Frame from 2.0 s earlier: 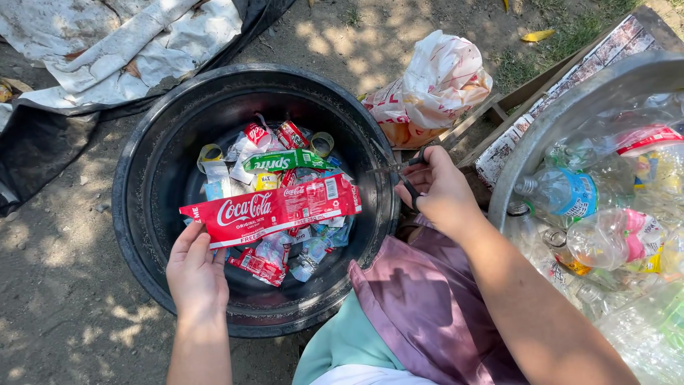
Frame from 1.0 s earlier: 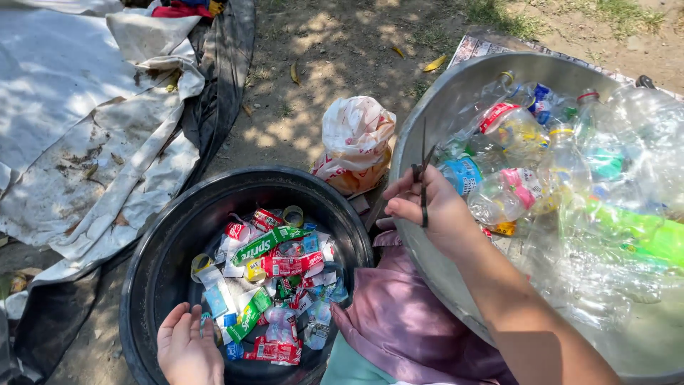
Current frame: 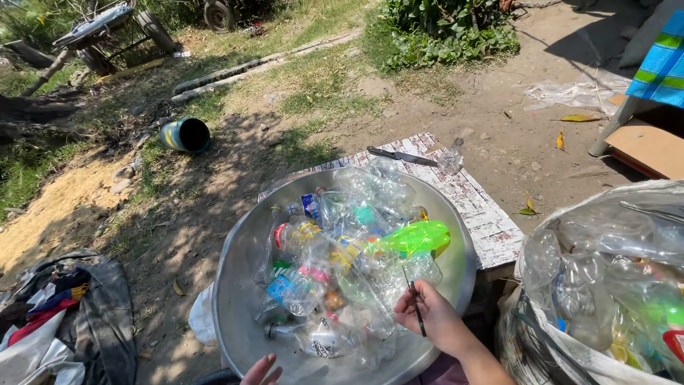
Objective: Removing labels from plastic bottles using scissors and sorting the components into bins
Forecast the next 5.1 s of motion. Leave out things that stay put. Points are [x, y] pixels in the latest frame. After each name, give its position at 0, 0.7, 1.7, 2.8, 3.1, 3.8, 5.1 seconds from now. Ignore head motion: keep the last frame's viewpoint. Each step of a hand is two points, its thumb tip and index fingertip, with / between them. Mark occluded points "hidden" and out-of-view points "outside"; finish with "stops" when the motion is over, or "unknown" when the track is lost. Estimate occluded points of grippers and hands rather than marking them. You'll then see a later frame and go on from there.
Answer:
black-handled scissors: [414, 296] [380, 314] [377, 320] [398, 316] [397, 318] [401, 316] [394, 291]
large clear unlabeled bottle: [356, 287] [315, 208] [284, 242] stops
clear bottle with yellow Lipton label: hidden hidden hidden [341, 256] [340, 264] [346, 280] [338, 291]
left hand: [286, 368]/[277, 346] [307, 227]/[301, 221] [370, 271]/[378, 252] [330, 294]/[327, 277] [334, 289]/[330, 269] [358, 309]/[343, 310] [353, 302]/[354, 293]
right hand: [400, 318]/[403, 301] [388, 317]/[381, 312] [389, 324]/[383, 317] [388, 331]/[394, 313] [388, 337]/[394, 315] [391, 334]/[397, 315] [372, 307]/[388, 292]

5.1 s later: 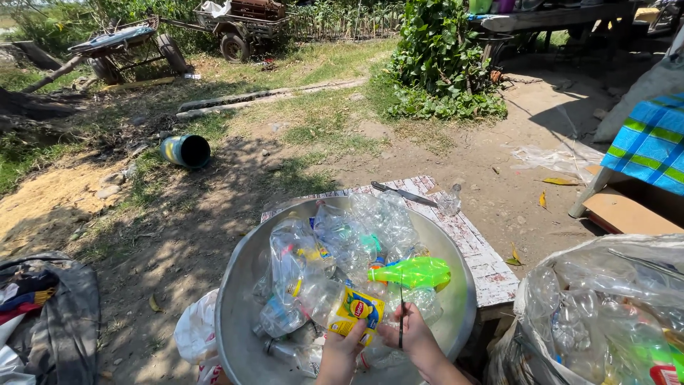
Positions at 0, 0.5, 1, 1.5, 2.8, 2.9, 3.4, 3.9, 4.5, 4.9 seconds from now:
black-handled scissors: [402, 313] [367, 357] [366, 354] [364, 360] [366, 356] stops
clear bottle with yellow Lipton label: [344, 309] [308, 311] [301, 303] [300, 304] [314, 309] stops
left hand: [359, 321]/[360, 313] [325, 324]/[327, 314] [321, 331]/[326, 316] [307, 325]/[323, 318] [328, 332]/[338, 325] [328, 332]/[338, 324] [326, 332]/[336, 325] [327, 333]/[336, 325] [330, 335]/[339, 323] [333, 336]/[342, 326]
right hand: [380, 327]/[395, 315] outside/[371, 379] [363, 381]/outside outside [364, 380]/outside [364, 379]/outside [364, 378]/outside [363, 378]/outside [365, 374]/[386, 384] [370, 373]/[383, 382]

